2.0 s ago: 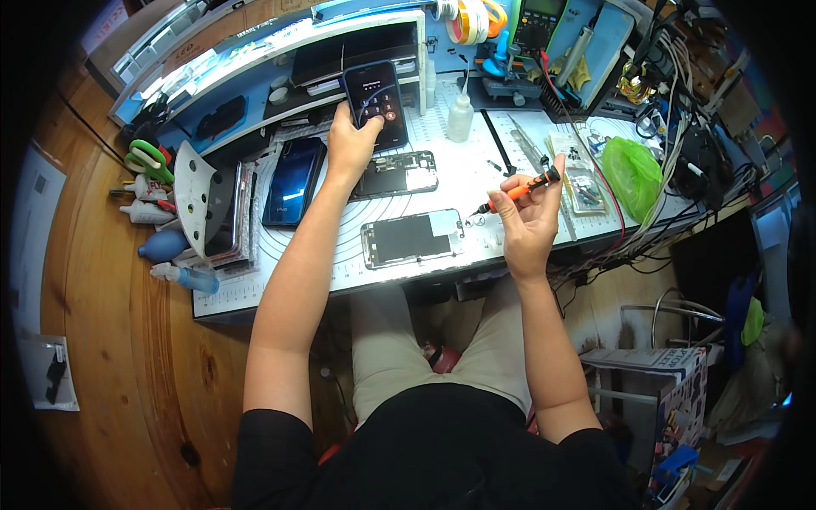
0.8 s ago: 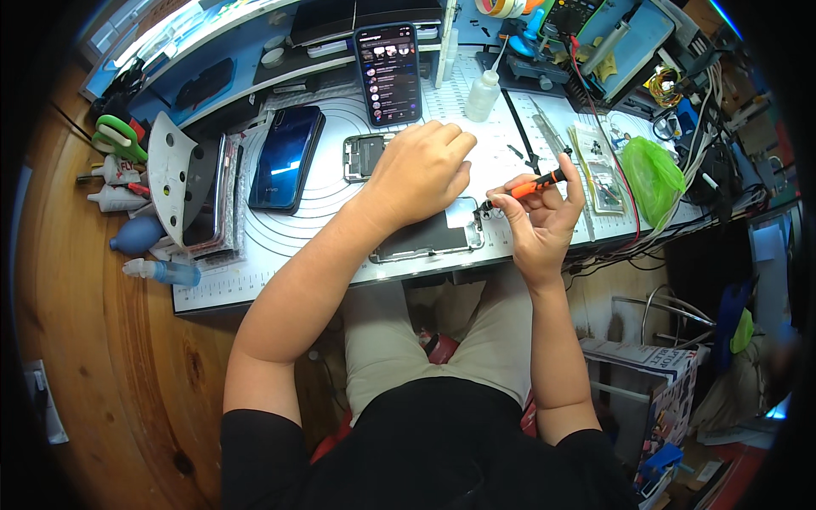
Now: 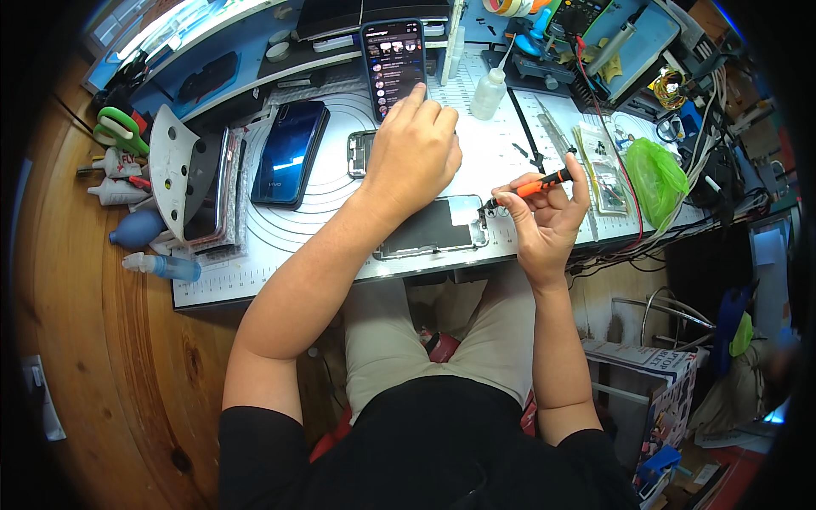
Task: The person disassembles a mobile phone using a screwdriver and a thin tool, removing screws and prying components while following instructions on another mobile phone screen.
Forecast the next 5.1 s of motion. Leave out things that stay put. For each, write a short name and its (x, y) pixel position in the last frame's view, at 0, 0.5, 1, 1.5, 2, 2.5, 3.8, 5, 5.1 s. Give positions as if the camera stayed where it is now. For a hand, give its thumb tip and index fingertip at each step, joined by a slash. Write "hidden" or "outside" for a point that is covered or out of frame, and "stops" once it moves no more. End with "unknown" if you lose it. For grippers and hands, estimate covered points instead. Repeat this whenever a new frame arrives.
left hand: (452, 138)/(448, 119) (444, 130)/(436, 114) (467, 152)/(470, 140) (439, 137)/(433, 119) (451, 143)/(446, 122) (479, 204)/(506, 180) (418, 134)/(410, 101) stops

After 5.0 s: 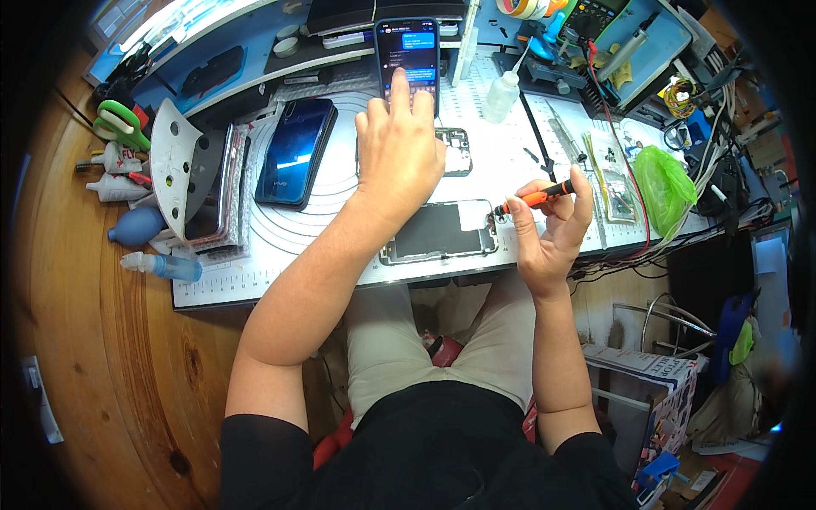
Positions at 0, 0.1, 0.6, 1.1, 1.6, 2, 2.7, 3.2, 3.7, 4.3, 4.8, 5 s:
orange and black precision screwdriver: hidden hidden (531, 197) (515, 188) (514, 185) (513, 183) (512, 187) (513, 188) (526, 191) (578, 190) (588, 206) (592, 212)
left hand: (426, 137)/(420, 105) (425, 137)/(422, 107) (463, 149)/(470, 125) (478, 201)/(495, 176) (490, 210)/(512, 163) (510, 205)/(526, 138) (482, 209)/(518, 153) (483, 203)/(522, 162) (482, 210)/(520, 170) (486, 189)/(521, 156) (496, 178)/(532, 154) (507, 175)/(543, 154)

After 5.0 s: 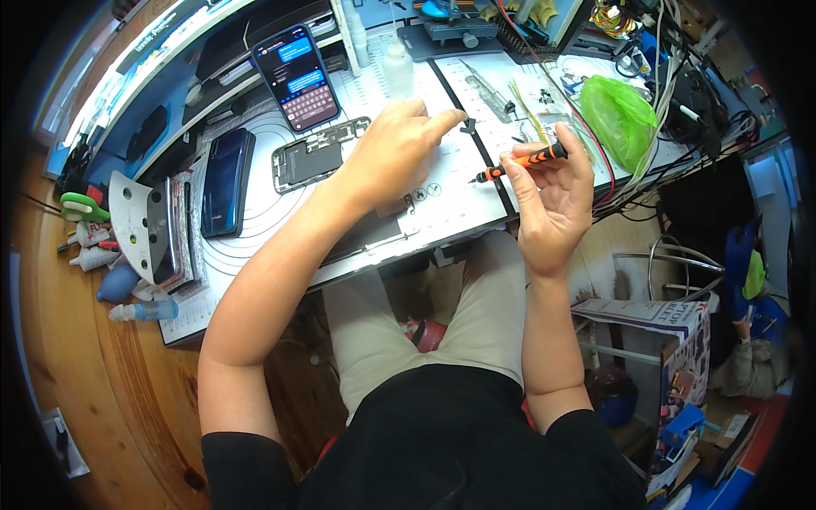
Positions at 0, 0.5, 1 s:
orange and black precision screwdriver: (519, 163) (501, 158) (435, 175)
left hand: (427, 148)/(459, 116) (418, 144)/(444, 102) (346, 124)/(356, 86)
right hand: (511, 168)/(556, 124) (493, 164)/(535, 115) (431, 187)/(450, 130)

